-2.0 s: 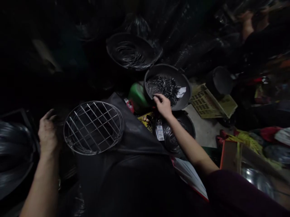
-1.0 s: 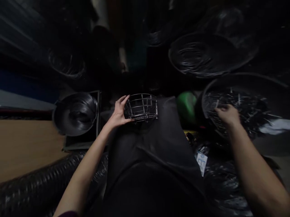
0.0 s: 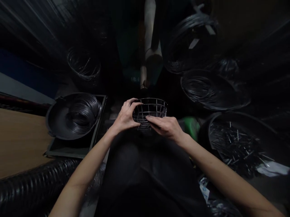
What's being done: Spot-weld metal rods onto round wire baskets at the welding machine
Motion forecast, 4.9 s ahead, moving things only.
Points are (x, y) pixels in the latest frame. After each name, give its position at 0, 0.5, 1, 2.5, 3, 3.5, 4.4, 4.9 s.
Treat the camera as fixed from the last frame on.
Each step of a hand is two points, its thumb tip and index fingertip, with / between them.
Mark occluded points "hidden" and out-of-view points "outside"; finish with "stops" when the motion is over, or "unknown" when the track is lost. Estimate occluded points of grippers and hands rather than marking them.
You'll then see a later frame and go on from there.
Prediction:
round wire basket: (150, 113) (149, 101) (149, 98) (146, 91) (144, 93) (143, 94) (147, 108) (147, 106)
short metal rods: (149, 116) (147, 103) (147, 99) (180, 112) (169, 136) (170, 137) hidden hidden
left hand: (140, 122)/(142, 105) (139, 111)/(141, 93) (139, 107)/(141, 89) (133, 101)/(123, 80) (131, 102)/(121, 88) (131, 102)/(120, 85) (140, 117)/(141, 100) (141, 114)/(141, 97)
right hand: (150, 123)/(145, 119) (150, 110)/(145, 106) (149, 106)/(144, 102) (186, 108)/(175, 114) (172, 137)/(168, 136) (171, 138)/(168, 137) (148, 117)/(145, 110) (148, 112)/(146, 109)

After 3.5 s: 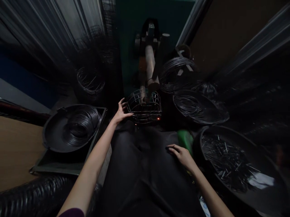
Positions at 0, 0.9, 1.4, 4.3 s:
round wire basket: (144, 107) (148, 119) (148, 117) hidden
left hand: (133, 114)/(124, 99) (142, 127)/(143, 112) (143, 124)/(143, 110) unknown
right hand: (169, 148)/(166, 148) (149, 127)/(145, 122) (149, 123)/(147, 121) (211, 139)/(208, 138)

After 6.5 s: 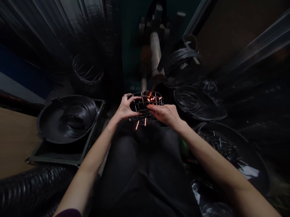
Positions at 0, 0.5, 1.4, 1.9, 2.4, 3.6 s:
round wire basket: (147, 107) (145, 104) (143, 99) (145, 112) (149, 110) (145, 105)
left hand: (140, 115)/(139, 99) (140, 108)/(138, 92) (133, 108)/(123, 89) (139, 120)/(138, 107) (143, 117)/(144, 104) (145, 105)/(141, 93)
right hand: (150, 111)/(146, 107) (155, 102)/(155, 102) (170, 133)/(169, 137) (149, 121)/(148, 121) (152, 117)/(147, 114) (153, 103)/(153, 102)

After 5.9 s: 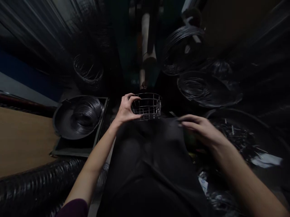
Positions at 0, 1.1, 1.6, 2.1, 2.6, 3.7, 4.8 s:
round wire basket: (146, 107) (147, 102) (144, 100) (142, 98) (142, 96) (143, 94) (145, 103)
short metal rods: (174, 115) (147, 102) hidden hidden hidden hidden hidden
left hand: (141, 115)/(138, 99) (143, 109)/(141, 95) (142, 104)/(140, 90) (141, 97)/(138, 84) (141, 97)/(138, 83) (133, 103)/(124, 88) (140, 110)/(140, 95)
right hand: (181, 123)/(176, 121) (149, 107)/(146, 105) (147, 102)/(144, 98) (149, 93)/(150, 92) (151, 93)/(152, 92) (168, 130)/(168, 135) (150, 108)/(144, 104)

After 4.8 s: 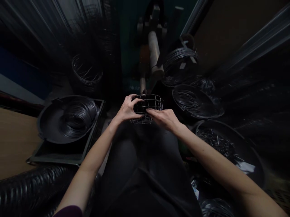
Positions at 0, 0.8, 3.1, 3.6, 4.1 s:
round wire basket: (147, 109) (145, 107) (84, 177) (72, 203) hidden
left hand: (141, 115)/(143, 101) (142, 110)/(142, 95) (65, 178)/(67, 175) (85, 211)/(83, 209) (97, 163)/(95, 164)
right hand: (152, 114)/(145, 110) (153, 108)/(148, 104) unknown

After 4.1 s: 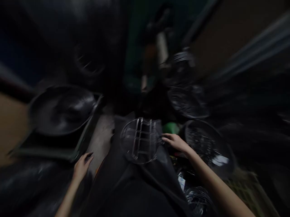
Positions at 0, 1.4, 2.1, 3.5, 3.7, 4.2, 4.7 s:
round wire basket: (141, 140) (160, 133) (151, 131) stops
thin wire ring: hidden (164, 128) (150, 130) stops
left hand: (98, 151)/(95, 152) (154, 107)/(154, 109) (140, 116)/(138, 113) (140, 115)/(141, 112) (138, 116)/(141, 113) (140, 115)/(143, 112) (146, 126)/(142, 114)
right hand: (160, 135)/(159, 134) (172, 107)/(166, 99) (163, 120)/(159, 115) (169, 126)/(165, 120) (167, 127)/(163, 121) (168, 126)/(164, 120) (166, 135)/(168, 125)

